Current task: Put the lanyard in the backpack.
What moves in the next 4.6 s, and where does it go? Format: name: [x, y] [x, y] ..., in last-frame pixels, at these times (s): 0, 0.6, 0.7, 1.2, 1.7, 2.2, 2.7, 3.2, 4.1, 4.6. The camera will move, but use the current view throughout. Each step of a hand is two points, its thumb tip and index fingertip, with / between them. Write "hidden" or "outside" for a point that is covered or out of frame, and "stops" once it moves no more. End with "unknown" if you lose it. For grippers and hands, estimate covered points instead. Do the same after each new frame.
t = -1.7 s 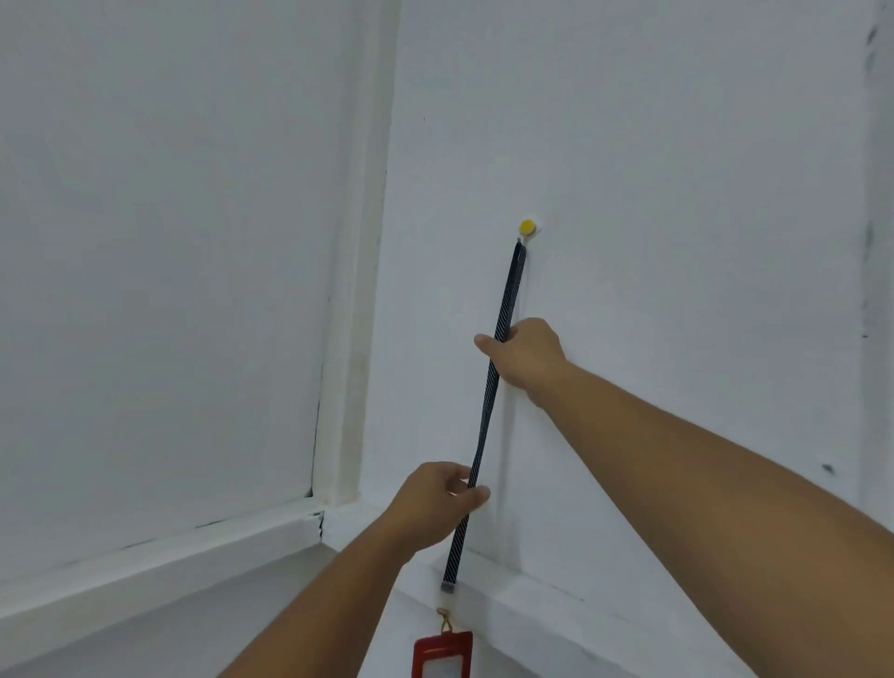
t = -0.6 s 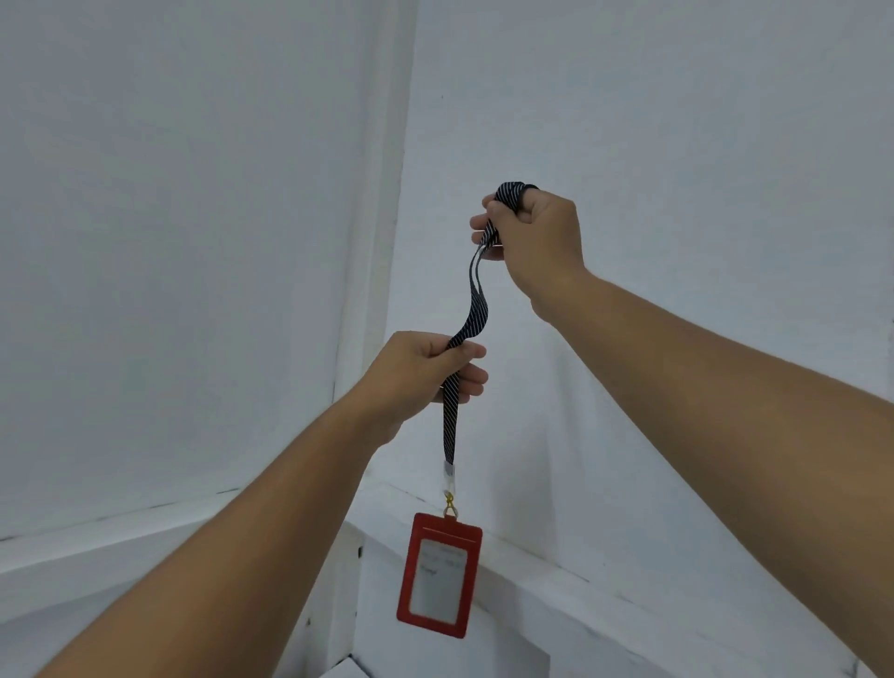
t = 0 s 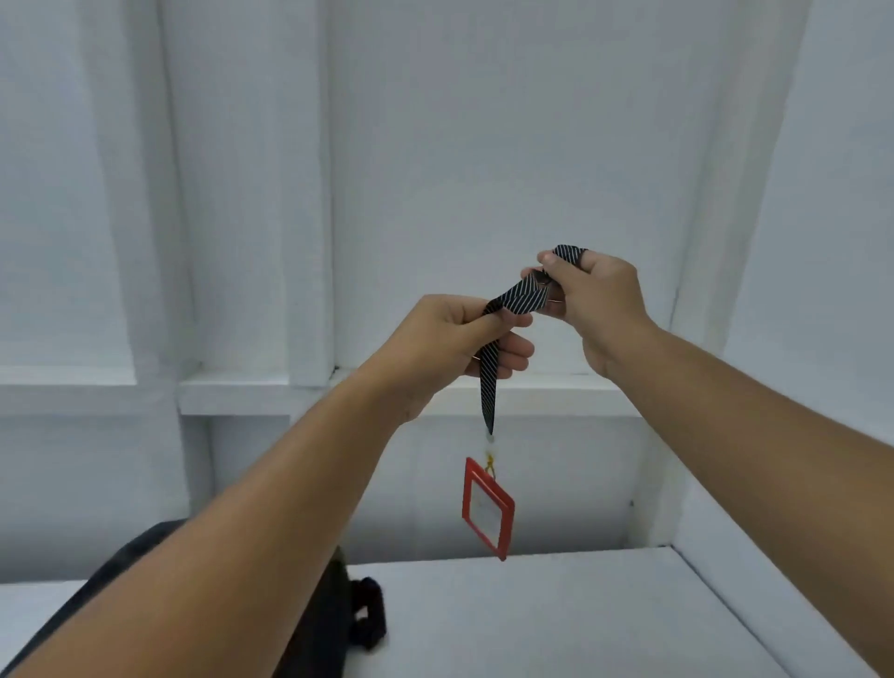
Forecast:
striped lanyard with red badge holder: [489, 405] outside outside outside outside [22, 539] outside outside outside outside
left hand: [508, 316]/[524, 329] [49, 415]/[77, 428] [14, 420]/[29, 435] [33, 668]/outside outside outside/[2, 534] outside outside outside outside
right hand: [544, 259]/[537, 269] [30, 603]/[7, 638] outside outside outside/[12, 558] [111, 573]/outside outside [135, 475]/[21, 549] outside outside

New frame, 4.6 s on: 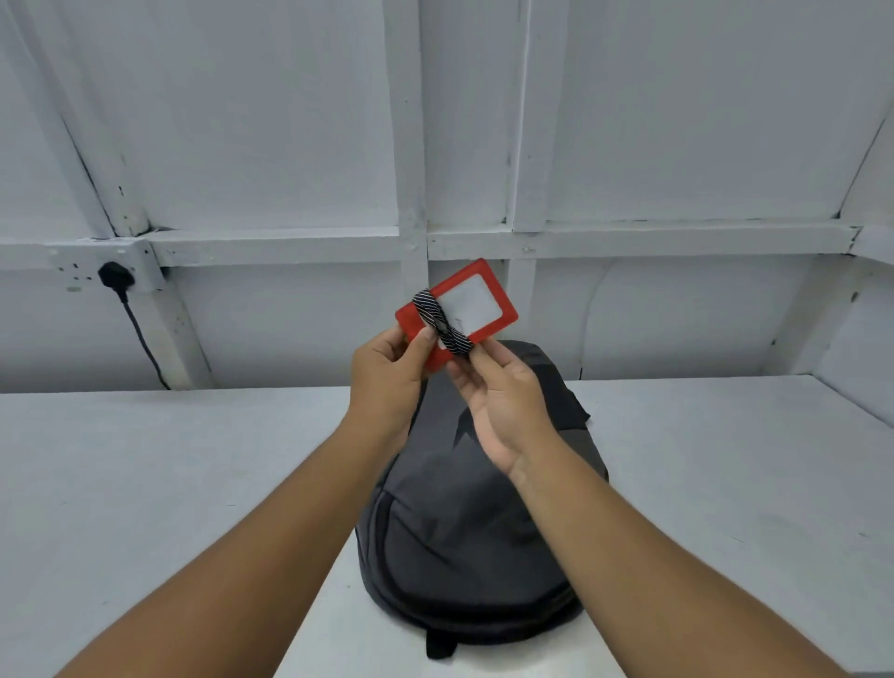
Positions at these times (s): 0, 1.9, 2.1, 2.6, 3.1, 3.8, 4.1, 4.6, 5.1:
striped lanyard with red badge holder: [455, 315] [454, 475] [466, 475] hidden hidden hidden hidden hidden hidden
dark gray backpack: [468, 500] [473, 445] [472, 447] [466, 471] [462, 471] [475, 485] stops
left hand: [427, 330]/[433, 319] [423, 484]/[437, 470] [449, 493]/[451, 471] [491, 444]/[491, 418] [501, 443]/[499, 441] [432, 617]/[445, 562] [442, 611]/[449, 558] [450, 417]/[441, 384] [467, 403]/[464, 374]
right hand: [469, 345]/[458, 328] [486, 292]/[482, 308] [488, 300]/[480, 317] [497, 335]/[486, 345] [500, 340]/[487, 352] [483, 608]/[471, 584] [483, 614]/[470, 581] [484, 412]/[483, 378] [502, 403]/[500, 366]

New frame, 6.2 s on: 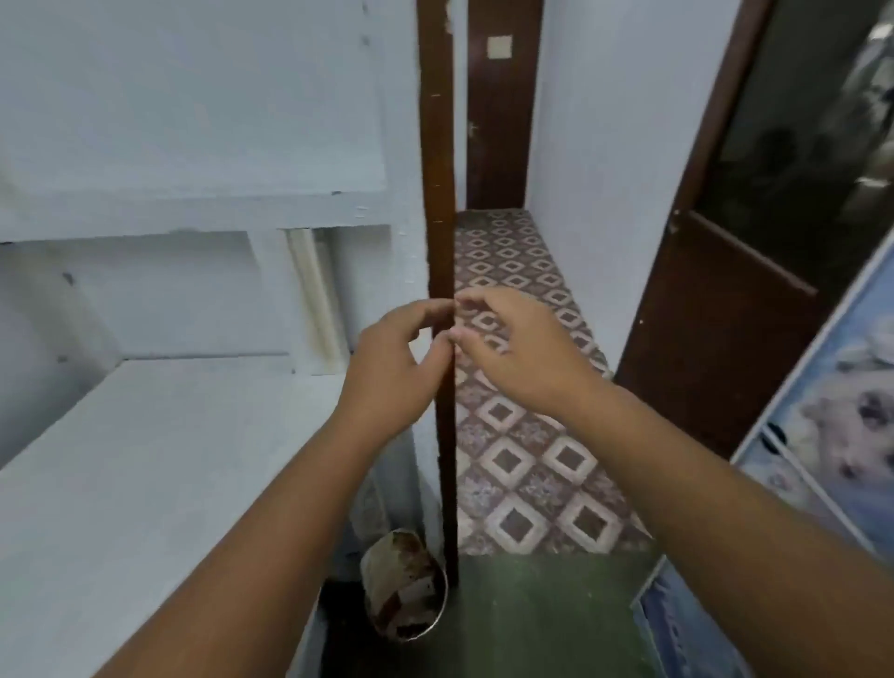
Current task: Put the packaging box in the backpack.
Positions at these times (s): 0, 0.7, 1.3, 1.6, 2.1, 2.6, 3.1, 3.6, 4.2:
left hand: [449, 329]/[457, 302] outside outside outside outside outside unknown
right hand: [452, 326]/[454, 295] outside unknown

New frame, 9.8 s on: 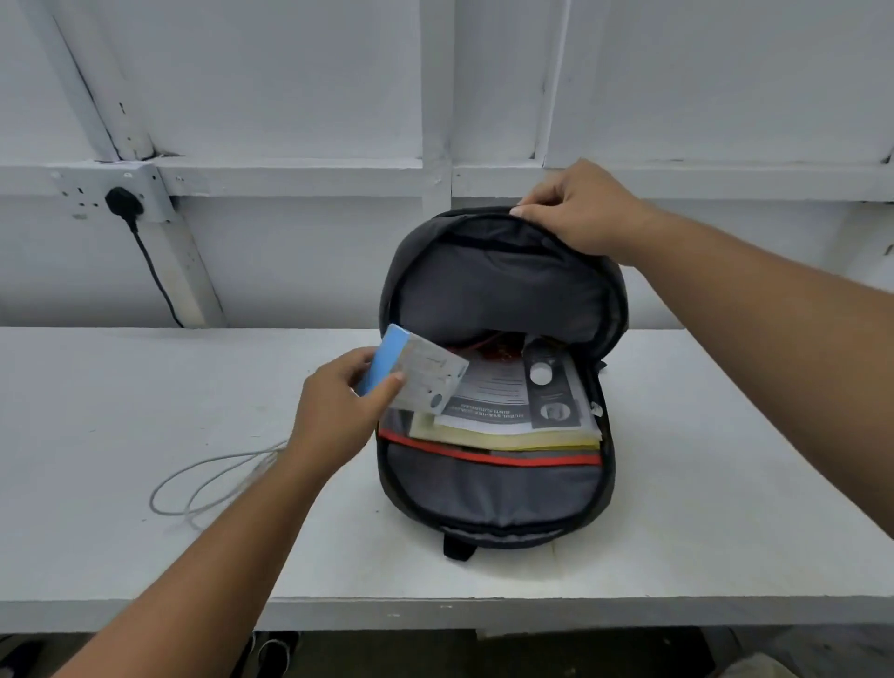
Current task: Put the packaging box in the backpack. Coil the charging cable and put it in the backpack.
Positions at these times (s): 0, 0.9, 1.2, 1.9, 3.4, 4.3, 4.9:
dark gray backpack: [500, 377] [497, 394] [499, 403] [502, 407] [518, 407] stops
light blue packaging box: [415, 370] [470, 374] [474, 375] hidden hidden hidden hidden
white charging cable: [230, 478] [230, 478] [230, 478] [230, 478] [285, 451] [296, 343] [275, 411]
left hand: [398, 370]/[391, 351] [480, 388]/[460, 366] [447, 295]/[447, 303] [475, 483]/[475, 457] [233, 400]/[244, 407] [265, 286]/[269, 326] [178, 249]/[210, 252]
right hand: [517, 211]/[513, 222] [511, 254]/[506, 265] [513, 279]/[504, 282] [493, 494]/[485, 485] [324, 396]/[331, 398] [277, 307]/[281, 303] [280, 409]/[273, 440]

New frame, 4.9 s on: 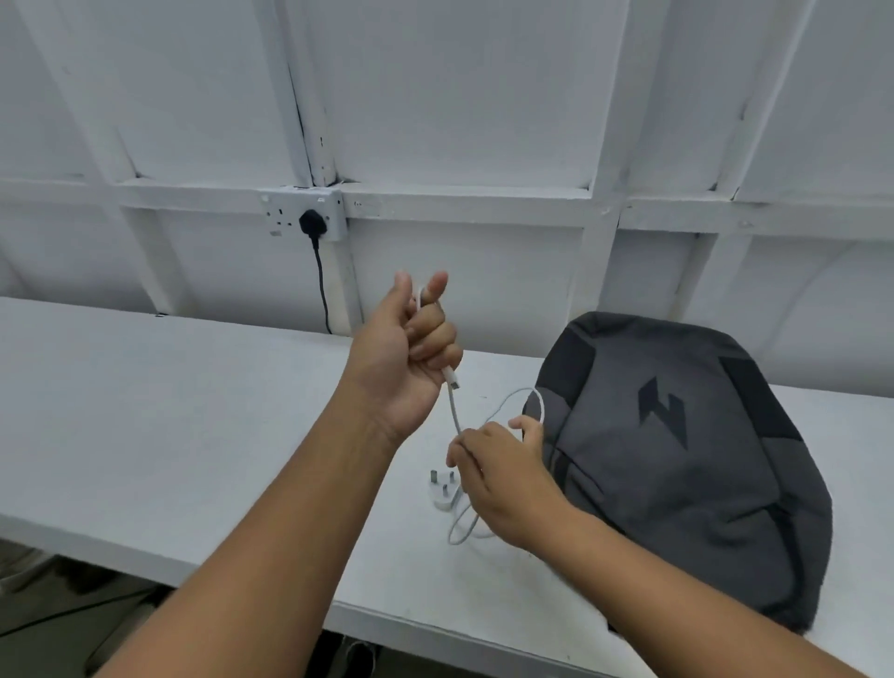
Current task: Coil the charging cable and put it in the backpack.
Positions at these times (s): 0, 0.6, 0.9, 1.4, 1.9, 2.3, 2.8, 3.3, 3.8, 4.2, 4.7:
white charging cable: [468, 440] [511, 516] [487, 469] [385, 445] [432, 423] [384, 369] [427, 341] [391, 307] [392, 347] [351, 290] [367, 342]
left hand: [412, 278]/[445, 284] [450, 395]/[444, 453] [424, 383]/[424, 434] [433, 310]/[459, 320] [440, 357]/[444, 398] [409, 259]/[439, 281] [431, 332]/[438, 373] [411, 271]/[446, 304] [418, 346]/[413, 393] [367, 233]/[401, 246] [400, 322]/[419, 383]
right hand: [464, 437]/[452, 466] [461, 413]/[480, 429] [471, 386]/[489, 400] [411, 446]/[428, 477] [465, 364]/[475, 394] [410, 416]/[406, 440] [449, 321]/[457, 351] [399, 391]/[401, 413] [432, 322]/[448, 306] [389, 364]/[371, 391] [422, 316]/[431, 325]

